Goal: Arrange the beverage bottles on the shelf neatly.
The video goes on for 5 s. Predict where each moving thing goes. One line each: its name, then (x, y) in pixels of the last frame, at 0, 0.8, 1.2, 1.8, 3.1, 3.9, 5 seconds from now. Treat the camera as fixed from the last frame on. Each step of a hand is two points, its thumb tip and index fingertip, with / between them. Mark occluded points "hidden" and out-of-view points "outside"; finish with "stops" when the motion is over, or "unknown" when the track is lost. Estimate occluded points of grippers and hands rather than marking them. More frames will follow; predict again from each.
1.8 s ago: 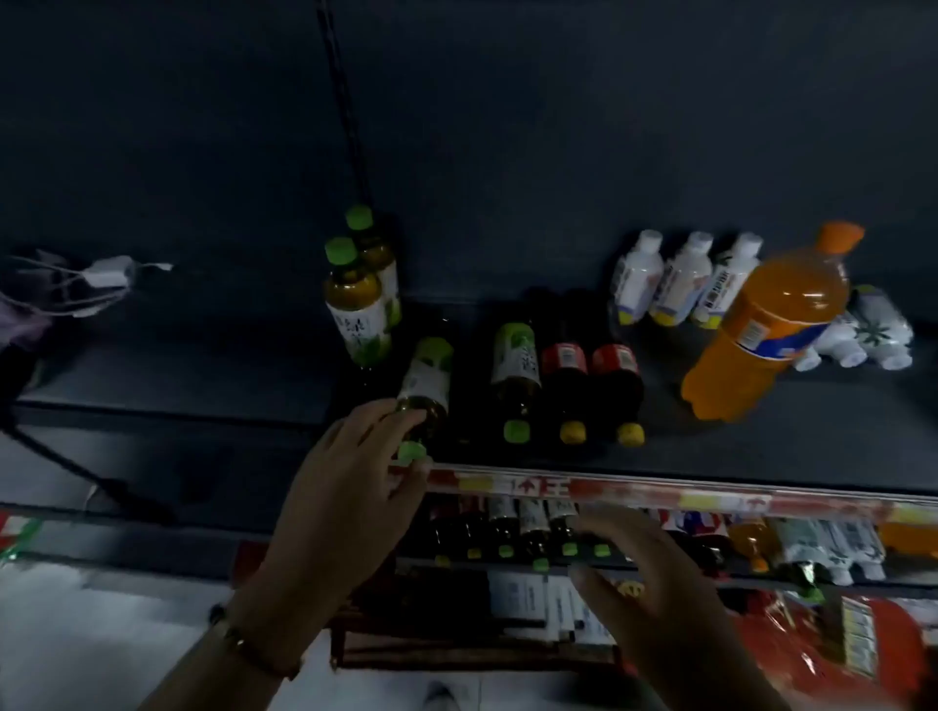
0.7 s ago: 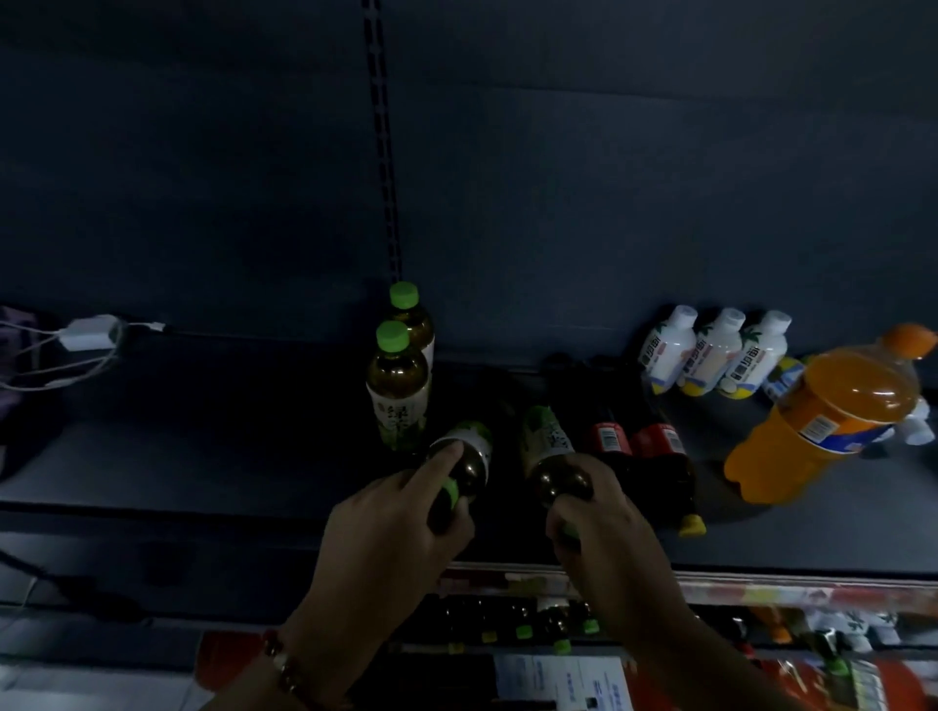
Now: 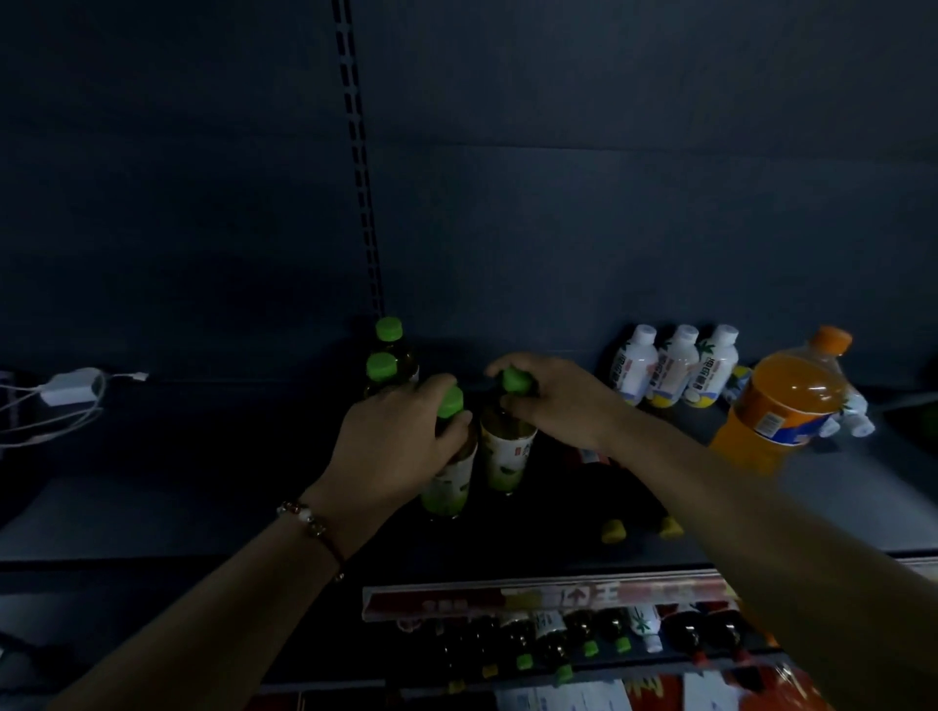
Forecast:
yellow-capped cola bottle: (601, 491) (588, 456) (592, 466) (622, 428) (618, 402) (618, 402) hidden
yellow-capped cola bottle: (660, 510) (644, 454) (673, 464) (689, 420) (676, 409) (676, 409) hidden
white coconut drink bottle: hidden hidden hidden (852, 402) (852, 402) (778, 394) (882, 449)
white coconut drink bottle: (822, 406) (822, 406) (822, 406) (822, 406) (822, 406) (813, 386) (936, 470)
left hand: (470, 404)/(457, 371) (624, 542)/(628, 488) (619, 550)/(626, 520) (647, 369)/(611, 365) (804, 510)/(800, 475) (813, 451)/(799, 425) (907, 446)/(851, 402)
right hand: (502, 400)/(484, 373) (653, 543)/(639, 465) (678, 535)/(666, 468) (674, 374)/(661, 359) (871, 490)/(846, 458) (824, 423)/(815, 379) (930, 455)/(904, 437)

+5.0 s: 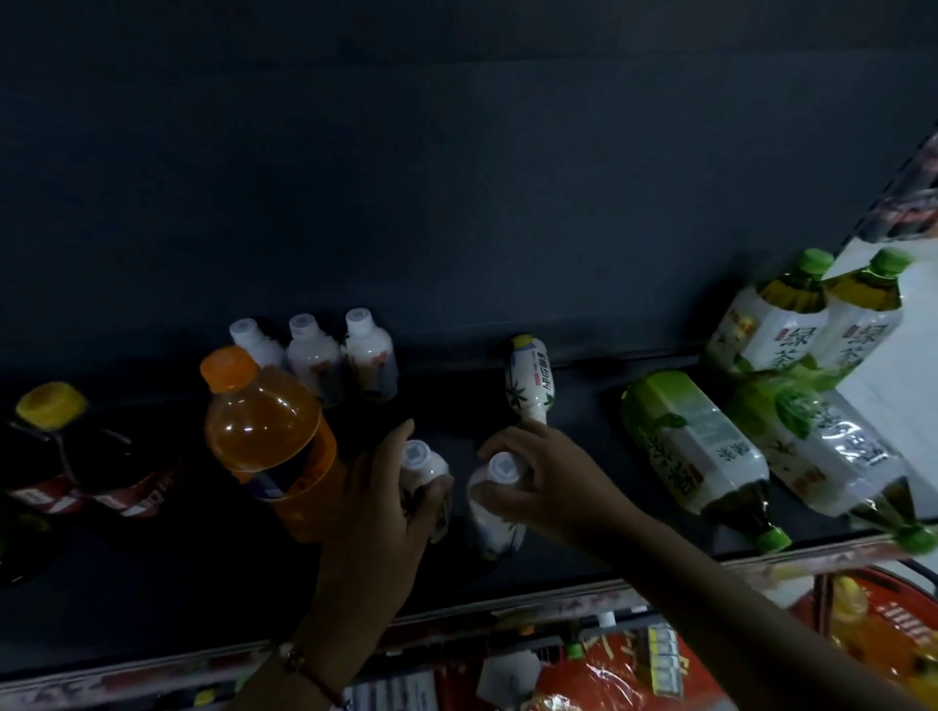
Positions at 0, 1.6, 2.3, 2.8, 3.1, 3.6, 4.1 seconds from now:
white coconut drink bottle: (529, 378) (535, 390) (573, 426) (607, 459) (586, 455) stops
large green tea bottle: (701, 454) (711, 424) (710, 410) (709, 399) (729, 375) (669, 385) (633, 388)
large green tea bottle: (824, 452) (824, 452) (824, 452) (824, 452) (824, 452) (799, 445) (804, 418)
left hand: (444, 484)/(414, 421) (585, 407)/(544, 369) unknown
right hand: (475, 492)/(480, 461) (709, 486)/(698, 395) unknown

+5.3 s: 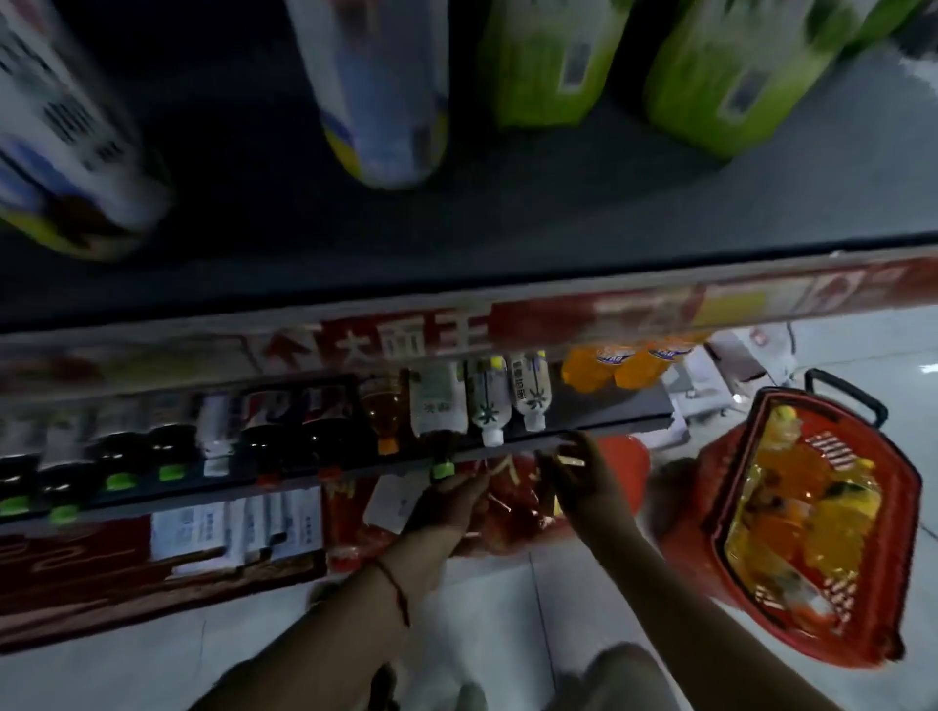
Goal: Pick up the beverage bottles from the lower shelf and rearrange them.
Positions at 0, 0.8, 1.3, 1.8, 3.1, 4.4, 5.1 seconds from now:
white coconut drink bottle: (490, 399) (499, 442) (493, 407) (490, 397) stops
white coconut drink bottle: (532, 390) (545, 426) (556, 408) (548, 397) stops
large green tea bottle: (438, 410) (438, 410) (438, 410) (438, 410) (440, 382) (422, 397) (422, 397)
orange soda bottle: (383, 410) (383, 410) (383, 410) (383, 410) (374, 419) (354, 396) (354, 396)
left hand: (491, 477)/(491, 487) (512, 463)/(504, 463) (508, 390)/(494, 382) (410, 503)/(416, 466) (393, 486)/(391, 461) (286, 485)/(279, 439) (273, 481)/(281, 458)
right hand: (536, 460)/(546, 440) (547, 431)/(557, 443) (557, 395)/(565, 372) (502, 467)/(509, 440) (425, 367)/(435, 345) (330, 493)/(322, 446) (326, 469)/(318, 460)

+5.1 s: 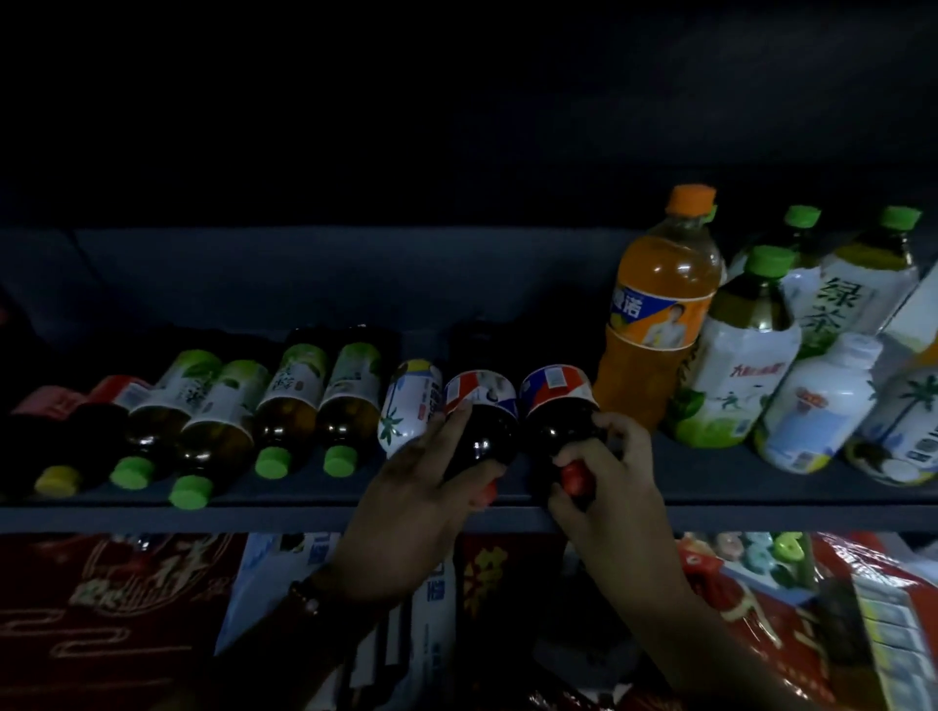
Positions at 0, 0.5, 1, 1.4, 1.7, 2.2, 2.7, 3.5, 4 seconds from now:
large red-capped cola bottle: (561, 415) (589, 353) (566, 309) (569, 303) (580, 300) (577, 273) stops
large red-capped cola bottle: (481, 418) (492, 454) (487, 413) (505, 333) (520, 319) (508, 312) stops
white coconut drink bottle: (409, 408) (409, 408) (409, 408) (409, 408) (409, 408) (409, 408) (409, 408) (436, 425) (432, 396)
small green tea bottle: (350, 403) (350, 403) (350, 403) (350, 403) (350, 403) (350, 403) (350, 403) (354, 407) (340, 444)
left hand: (458, 513)/(493, 461) (495, 582)/(517, 495) (513, 430)/(491, 347) (509, 228)/(479, 216) (542, 213)/(515, 171) (441, 377)/(433, 305) (387, 487)/(365, 438) (369, 483)/(354, 452) (356, 450)/(342, 403)
right hand: (553, 494)/(555, 466) (595, 315)/(587, 292) (557, 204)/(565, 163) (558, 206)/(568, 179) (552, 221)/(569, 189) (541, 327)/(540, 245) (417, 469)/(417, 406) (436, 432)/(426, 409) (409, 411)/(420, 332)

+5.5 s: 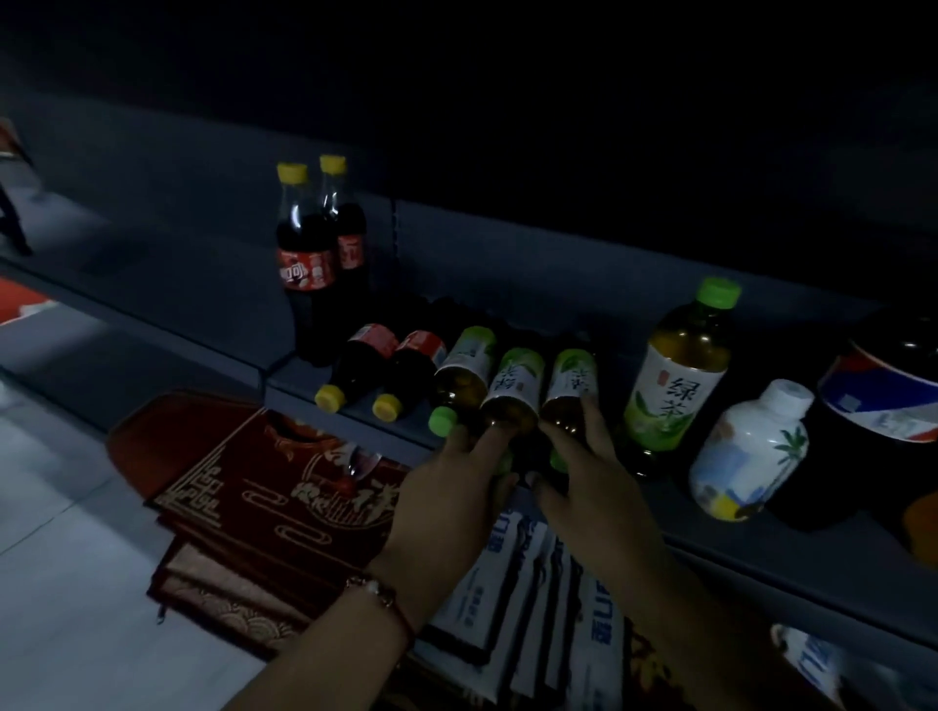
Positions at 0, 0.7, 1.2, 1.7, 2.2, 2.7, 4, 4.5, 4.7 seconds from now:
small green tea bottle: (569, 396) (597, 381) (593, 363) (600, 351) stops
small green tea bottle: (511, 396) (495, 418) (517, 400) (540, 382) (527, 379) stops
small green tea bottle: (462, 375) (462, 375) (462, 375) (462, 375) (462, 375) (460, 373) (458, 348) stops
yellow-capped cola bottle: (410, 367) (410, 367) (410, 367) (410, 367) (410, 367) (408, 362) (399, 290) (406, 287) (406, 287)
yellow-capped cola bottle: (361, 361) (361, 361) (361, 361) (361, 361) (361, 361) (361, 361) (361, 361) (359, 353) (345, 350)
left hand: (511, 474)/(516, 420) (474, 480)/(475, 438) unknown
right hand: (529, 471)/(533, 413) (596, 335)/(594, 321) (592, 305)/(581, 267) (634, 369)/(629, 297) (419, 449)/(426, 385) (412, 429)/(418, 411) (402, 255)/(428, 187) (389, 255)/(412, 165) (387, 254)/(415, 166)

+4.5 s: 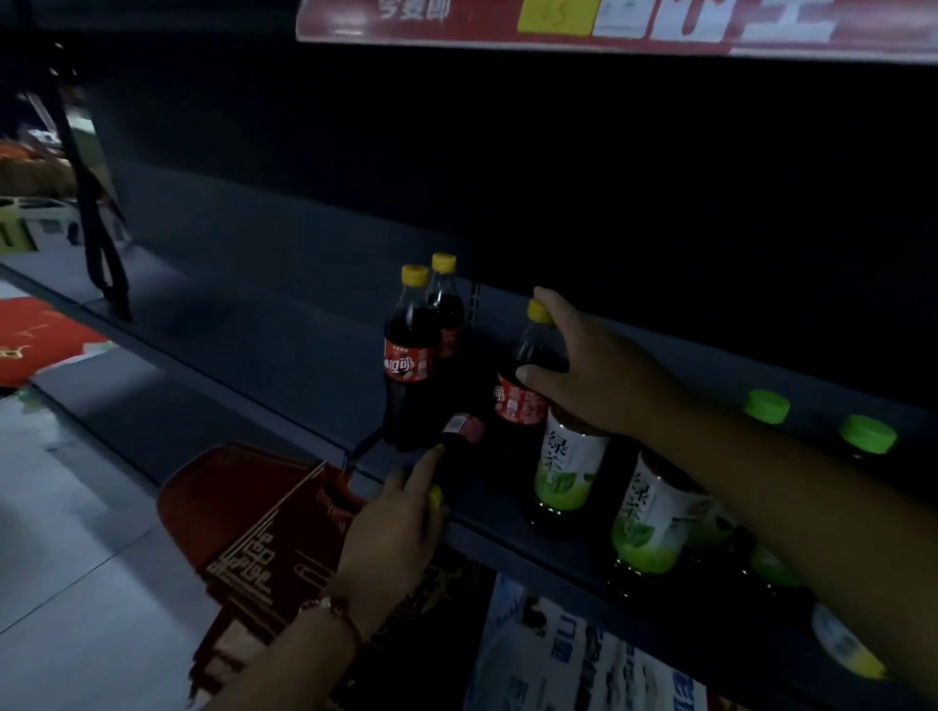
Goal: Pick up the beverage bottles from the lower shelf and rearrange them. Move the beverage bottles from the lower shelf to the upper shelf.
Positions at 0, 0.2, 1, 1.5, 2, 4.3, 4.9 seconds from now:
small green tea bottle: (655, 516) (655, 516) (655, 516) (655, 516) (659, 519) (621, 700) hidden
small green tea bottle: (569, 457) (567, 460) (569, 463) (569, 463) (571, 465) outside hidden
yellow-capped cola bottle: (456, 447) (444, 444) (466, 384) (465, 375) (459, 346) stops
left hand: (451, 507)/(445, 445) (428, 492)/(422, 458) (483, 317)/(472, 323) (481, 337)/(476, 301) (580, 433)/(612, 354) (471, 630)/(450, 628) unknown
right hand: (516, 367)/(540, 280) (516, 366)/(543, 281) (536, 317)/(542, 280) (530, 323)/(539, 283) (640, 440)/(618, 375) (563, 696)/(577, 603) unknown

